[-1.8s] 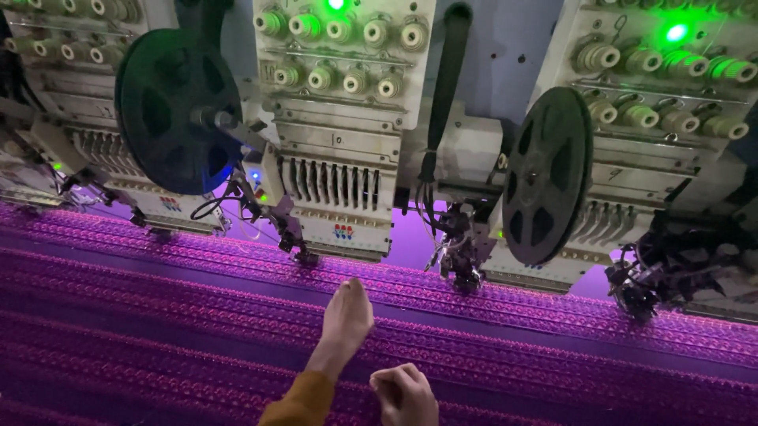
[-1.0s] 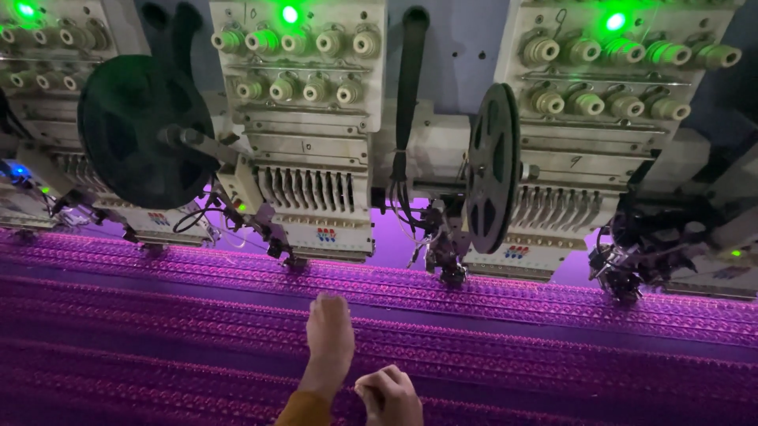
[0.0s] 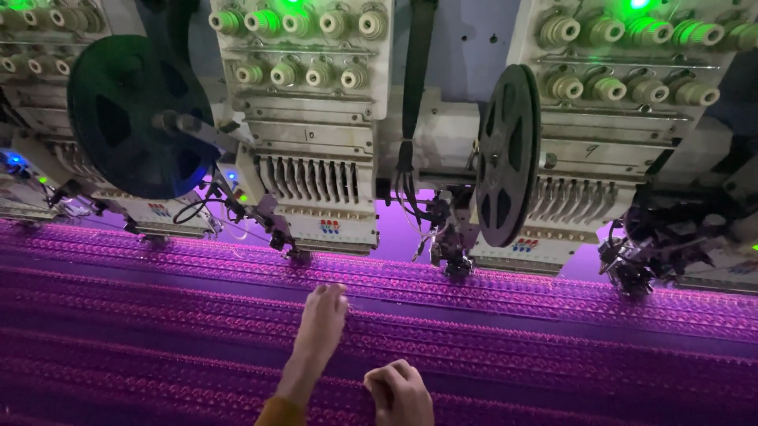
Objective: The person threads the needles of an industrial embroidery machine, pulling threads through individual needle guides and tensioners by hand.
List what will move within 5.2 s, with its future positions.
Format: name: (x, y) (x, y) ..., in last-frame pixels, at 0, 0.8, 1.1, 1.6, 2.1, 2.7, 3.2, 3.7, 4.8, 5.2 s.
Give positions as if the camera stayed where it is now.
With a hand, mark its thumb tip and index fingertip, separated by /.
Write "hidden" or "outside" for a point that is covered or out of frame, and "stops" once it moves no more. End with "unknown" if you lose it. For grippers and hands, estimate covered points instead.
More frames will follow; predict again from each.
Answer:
left hand: (343, 304)/(346, 293) (346, 296)/(347, 295) (353, 294)/(358, 296) (382, 346)/(384, 353) outside outside outside outside outside (756, 333)/outside
right hand: (365, 380)/(367, 384) (359, 387)/(356, 390) (365, 391)/(354, 393) (376, 386)/(399, 335) outside outside outside outside/(668, 425) outside outside

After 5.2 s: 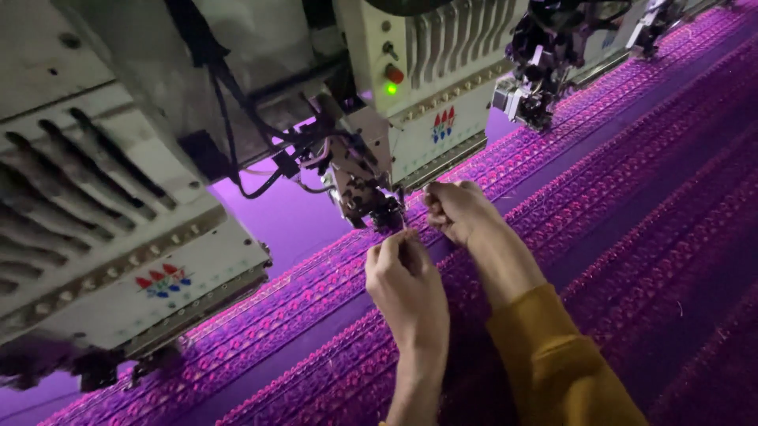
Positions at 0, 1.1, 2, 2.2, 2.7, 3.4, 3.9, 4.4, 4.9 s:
thin pink thread: (413, 215) (400, 217) (446, 229) (443, 235) (439, 217) (418, 216) (418, 215) (334, 259) (360, 265)
left hand: (409, 247)/(410, 236) (364, 257)/(379, 257) (442, 221)/(460, 228) (435, 232)/(447, 222) (471, 252)/(484, 244) (426, 238)/(445, 244) (433, 244)/(444, 262) (331, 267)/(332, 262) (341, 263)/(335, 272)
right hand: (426, 197)/(428, 206) (434, 197)/(433, 194) (469, 266)/(449, 268) (475, 251)/(457, 259) (429, 201)/(437, 219) (430, 167)/(409, 174) (425, 183)/(410, 195) (443, 233)/(431, 240) (388, 289)/(386, 301)

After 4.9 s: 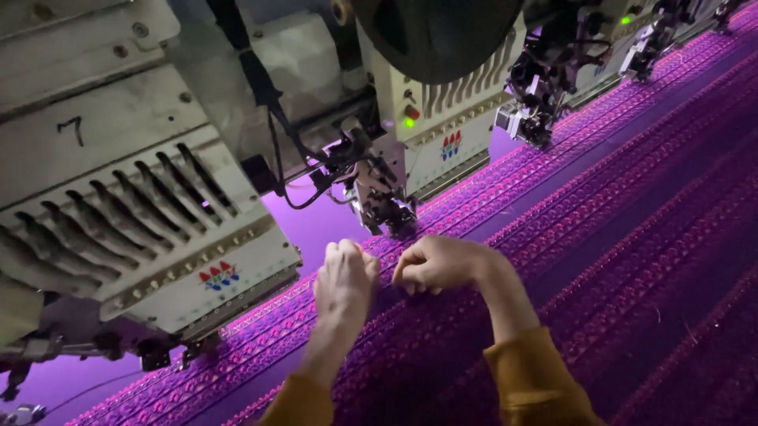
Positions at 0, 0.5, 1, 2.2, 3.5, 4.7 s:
thin pink thread: (381, 263) (359, 276) (366, 261) hidden hidden hidden
left hand: (364, 262)/(358, 269) (336, 293)/(347, 297) (353, 262)/(350, 261) (336, 359)/(347, 366) outside outside
right hand: (406, 282)/(404, 292) (381, 282)/(377, 278) (382, 284)/(377, 281) (363, 324)/(333, 286) outside outside/(320, 399)

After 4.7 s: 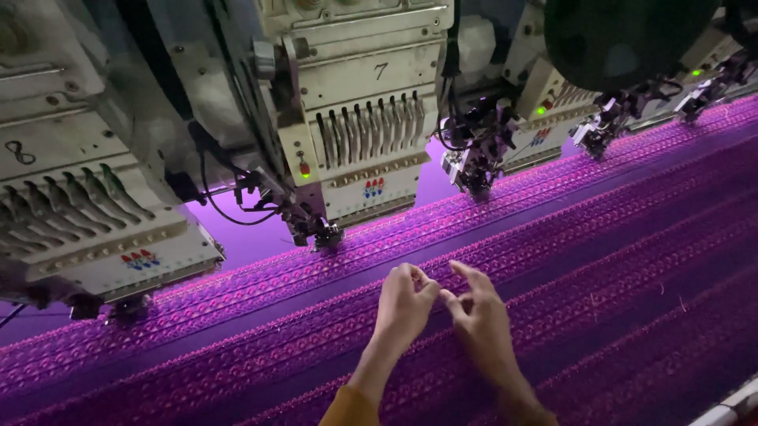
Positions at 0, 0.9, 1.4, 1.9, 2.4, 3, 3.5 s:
small tangle of pink thread: (434, 288) (440, 283) (437, 271) (412, 309) (467, 311) (471, 311) (462, 349)
left hand: (432, 286)/(430, 289) (419, 288)/(421, 287) (438, 278)/(434, 283) (401, 314)/(398, 337) (456, 305)/(459, 309) (465, 307)/(468, 306) (444, 354)/(464, 346)
right hand: (444, 293)/(451, 261) (447, 284)/(442, 275) (451, 284)/(437, 269) (474, 316)/(467, 307) (482, 312)/(484, 320) (481, 310)/(477, 311) (477, 376)/(464, 366)

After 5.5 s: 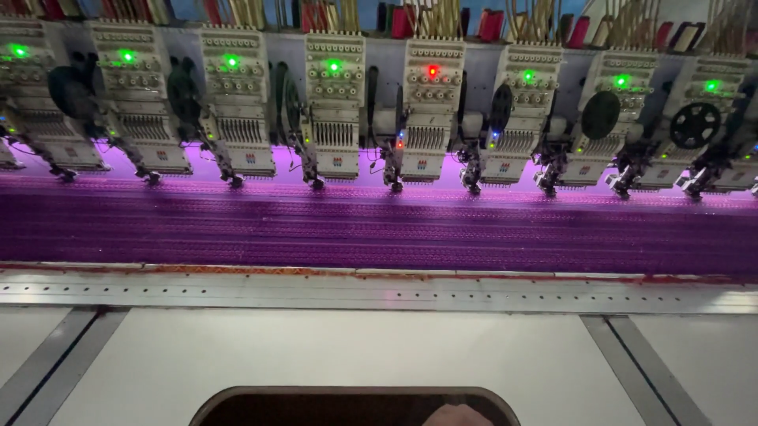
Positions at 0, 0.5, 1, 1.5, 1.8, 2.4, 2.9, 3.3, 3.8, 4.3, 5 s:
right hand: (421, 423)/(421, 421) outside outside outside outside outside outside/(52, 423) (76, 338)/(94, 310) (196, 253)/(207, 241) (267, 190)/(267, 185) (386, 202)/(390, 203)

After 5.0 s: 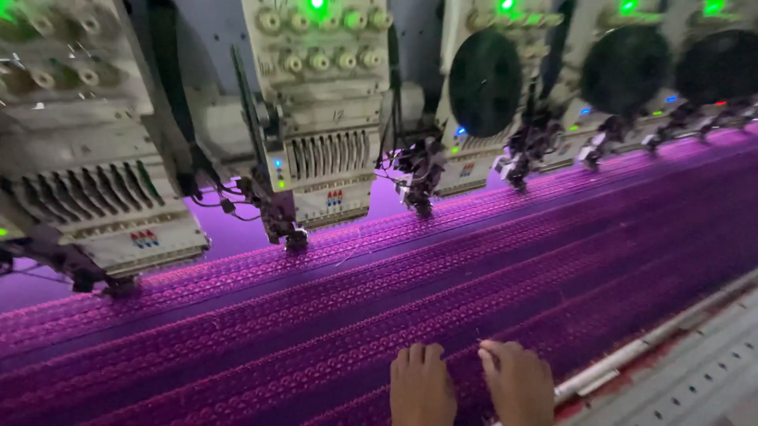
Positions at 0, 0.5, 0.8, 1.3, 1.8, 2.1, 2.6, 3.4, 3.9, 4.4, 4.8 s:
loose pale thread strand: (349, 253) (349, 253) (349, 253) (349, 253) (377, 195) (373, 201) (351, 228) hidden hidden hidden hidden
left hand: (443, 371)/(440, 355) (449, 279)/(444, 270) (448, 277)/(442, 268) (386, 210)/(388, 217) (376, 206)/(379, 206) (372, 203)/(371, 202) (345, 228)/(347, 231) (312, 237)/(310, 233) (306, 227)/(305, 223) (318, 214)/(315, 216) (324, 216)/(322, 218)
right hand: (483, 355)/(484, 346) (473, 276)/(477, 277) (477, 275)/(476, 278) (409, 220)/(406, 220) (384, 197)/(377, 190) (381, 202)/(375, 198) (359, 233)/(352, 233) (346, 234)/(340, 230) (337, 223)/(334, 220) (325, 211)/(316, 207) (334, 220)/(325, 218)

